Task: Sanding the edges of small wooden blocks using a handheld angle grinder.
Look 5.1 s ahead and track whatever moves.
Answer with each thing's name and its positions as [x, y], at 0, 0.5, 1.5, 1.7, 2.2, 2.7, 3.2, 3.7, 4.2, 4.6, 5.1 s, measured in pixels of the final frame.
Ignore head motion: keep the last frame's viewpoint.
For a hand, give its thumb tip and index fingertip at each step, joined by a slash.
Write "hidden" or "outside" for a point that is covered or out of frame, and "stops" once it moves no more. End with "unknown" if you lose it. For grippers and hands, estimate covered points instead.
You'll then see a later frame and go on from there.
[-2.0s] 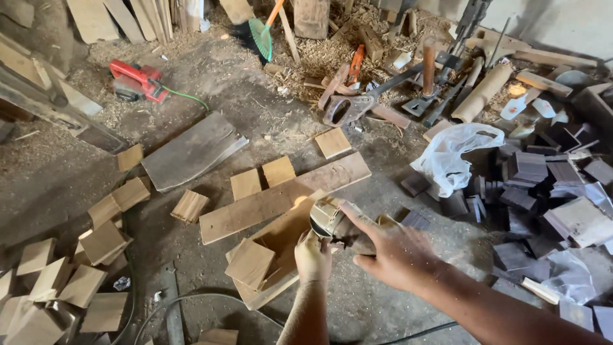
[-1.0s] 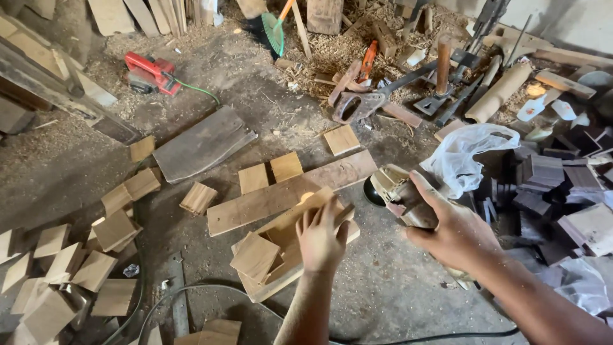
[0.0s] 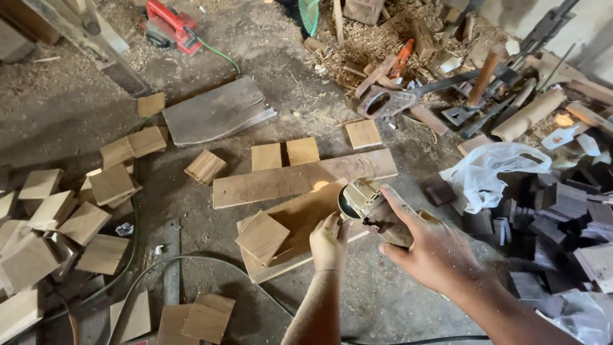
angle grinder: [388, 220] [391, 218] [390, 220] [415, 210] [419, 211] [443, 211] [448, 210] [440, 215] [439, 217] [441, 222] [452, 233]
small square wooden block: [347, 222] [348, 222] [347, 223] [355, 213] [355, 213] [355, 205] [347, 207] [335, 215] [343, 210] [342, 207] [335, 213]
left hand: [349, 224]/[344, 214] [346, 226]/[343, 216] [346, 227]/[345, 219] [348, 228]/[344, 221] [347, 225]/[344, 224] [353, 216]/[357, 198] [330, 217]/[323, 206] [325, 228]/[312, 215] [337, 223]/[341, 201] [332, 214]/[324, 203] [319, 216]/[321, 194]
right hand: [388, 252]/[388, 188] [389, 247]/[390, 183] [388, 244]/[388, 183] [409, 232]/[415, 169] [411, 237]/[423, 174] [430, 240]/[450, 177] [434, 239]/[458, 175] [427, 245]/[452, 182] [425, 249]/[449, 187] [428, 252]/[453, 189] [436, 247]/[470, 186]

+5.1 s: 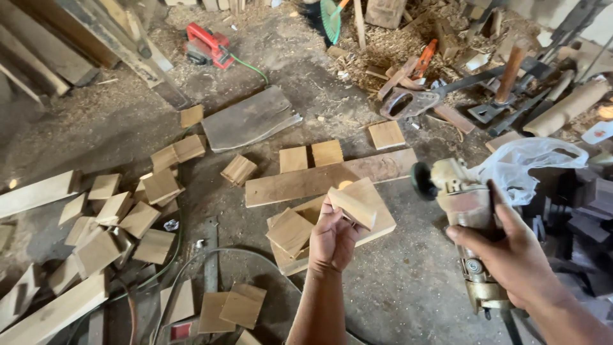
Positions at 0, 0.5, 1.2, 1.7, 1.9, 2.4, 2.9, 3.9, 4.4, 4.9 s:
angle grinder: [469, 225] [471, 233] [477, 238] [481, 236] [483, 241] [485, 238] [429, 221] [391, 223] stops
small square wooden block: [351, 208] [313, 231] [286, 219] [226, 264] [213, 266] stops
small square wooden block: [290, 231] [290, 231] [290, 231] [290, 231] [298, 222] [358, 207] [359, 211] [352, 221] stops
left hand: [338, 212]/[340, 191] [306, 219]/[313, 199] [265, 204]/[281, 194] [299, 224]/[263, 210] [316, 235]/[285, 203] [367, 217]/[350, 208] [358, 224]/[355, 212] [361, 226]/[358, 215] stops
right hand: [452, 239]/[487, 178] [472, 227]/[476, 205] [475, 230]/[480, 208] [477, 228]/[483, 208] [481, 233]/[486, 211] [474, 238]/[487, 205] [414, 250]/[437, 183] [390, 252]/[386, 190] [393, 246]/[396, 185] [391, 247]/[390, 186]

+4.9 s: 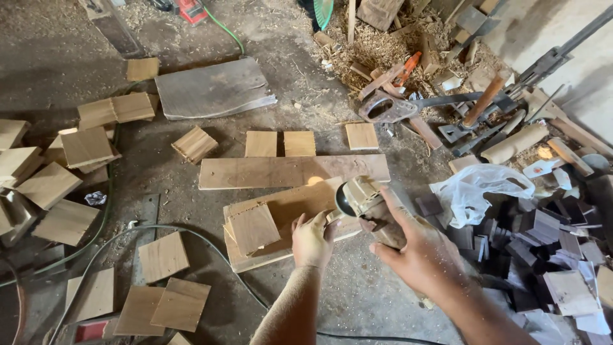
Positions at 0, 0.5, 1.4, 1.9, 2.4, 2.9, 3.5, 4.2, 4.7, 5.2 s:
angle grinder: [383, 222] [382, 224] [375, 228] [408, 214] [375, 231] [412, 212] [383, 228] [380, 231] [413, 216] [376, 235]
small square wooden block: [335, 217] [334, 217] [333, 219] [344, 209] [334, 223] [347, 210] [335, 216] [332, 221] [345, 210] [332, 224]
right hand: [375, 250]/[385, 187] [376, 253]/[384, 188] [371, 252]/[377, 190] [398, 238]/[412, 178] [371, 255]/[372, 192] [401, 237]/[416, 178] [379, 251]/[386, 187] [377, 257]/[382, 193] [402, 241]/[418, 182] [372, 262]/[376, 197]

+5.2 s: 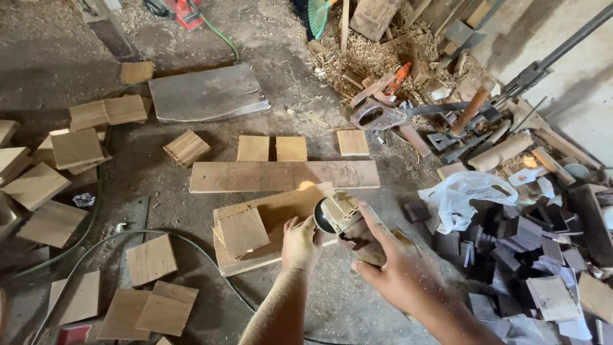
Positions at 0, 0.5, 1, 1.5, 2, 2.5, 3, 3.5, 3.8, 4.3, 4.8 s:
angle grinder: [364, 241] [401, 223] [435, 239] [415, 233] [373, 236] [402, 226] [372, 237] [401, 226] [392, 233] [390, 233] [423, 234]
small square wooden block: [321, 230] [334, 216] [348, 213] [346, 216] [331, 223] [342, 216] [330, 224] [343, 216] [339, 219] [337, 220] [344, 213]
left hand: [321, 231]/[321, 222] [322, 231]/[320, 217] [346, 220]/[337, 198] [336, 227]/[333, 216] [332, 229]/[330, 217] [334, 229]/[332, 218] [333, 231]/[331, 218] [333, 230]/[331, 222] [334, 231]/[331, 220] [333, 229]/[329, 223] [333, 230]/[330, 214]
right hand: [360, 268]/[365, 203] [390, 243]/[407, 183] [420, 262]/[448, 205] [398, 258]/[425, 196] [369, 263]/[375, 198] [389, 250]/[405, 187] [369, 264]/[374, 200] [393, 250]/[409, 189] [381, 254]/[398, 191] [379, 255]/[391, 192] [406, 256]/[435, 197]

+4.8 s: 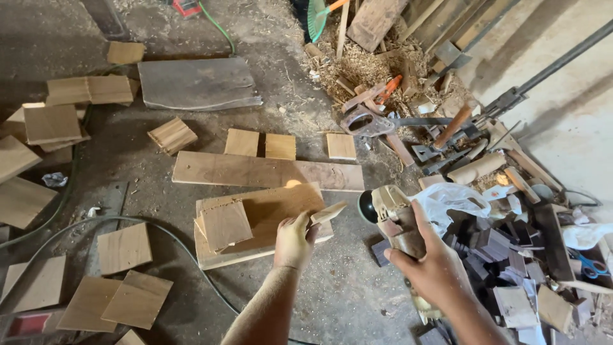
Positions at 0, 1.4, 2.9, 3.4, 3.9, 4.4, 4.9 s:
angle grinder: [404, 236] [356, 237] [393, 222] [354, 236] [382, 226] [357, 235] [356, 237]
small square wooden block: [329, 213] [316, 227] [330, 216] [313, 228] [325, 217] [314, 225] [314, 227]
right hand: [387, 255]/[417, 201] [350, 262]/[361, 201] [380, 244]/[402, 190] [349, 262]/[357, 200] [372, 249]/[392, 193] [352, 261]/[362, 199] [351, 263]/[362, 201]

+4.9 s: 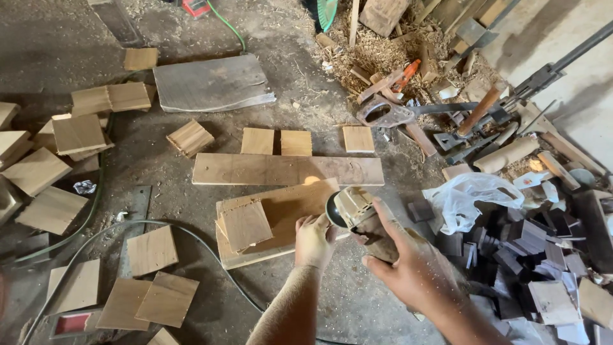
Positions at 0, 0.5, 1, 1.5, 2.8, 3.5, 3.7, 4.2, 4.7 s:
angle grinder: [375, 236] [399, 228] [391, 230] [397, 229] [406, 227] [375, 233] [390, 228] [381, 233] [396, 227]
right hand: [371, 263]/[380, 199] [389, 250]/[405, 190] [384, 257]/[397, 194] [387, 253]/[403, 192] [393, 257]/[417, 193] [367, 259]/[376, 194] [382, 253]/[397, 192] [374, 256]/[388, 193] [385, 250]/[401, 190]

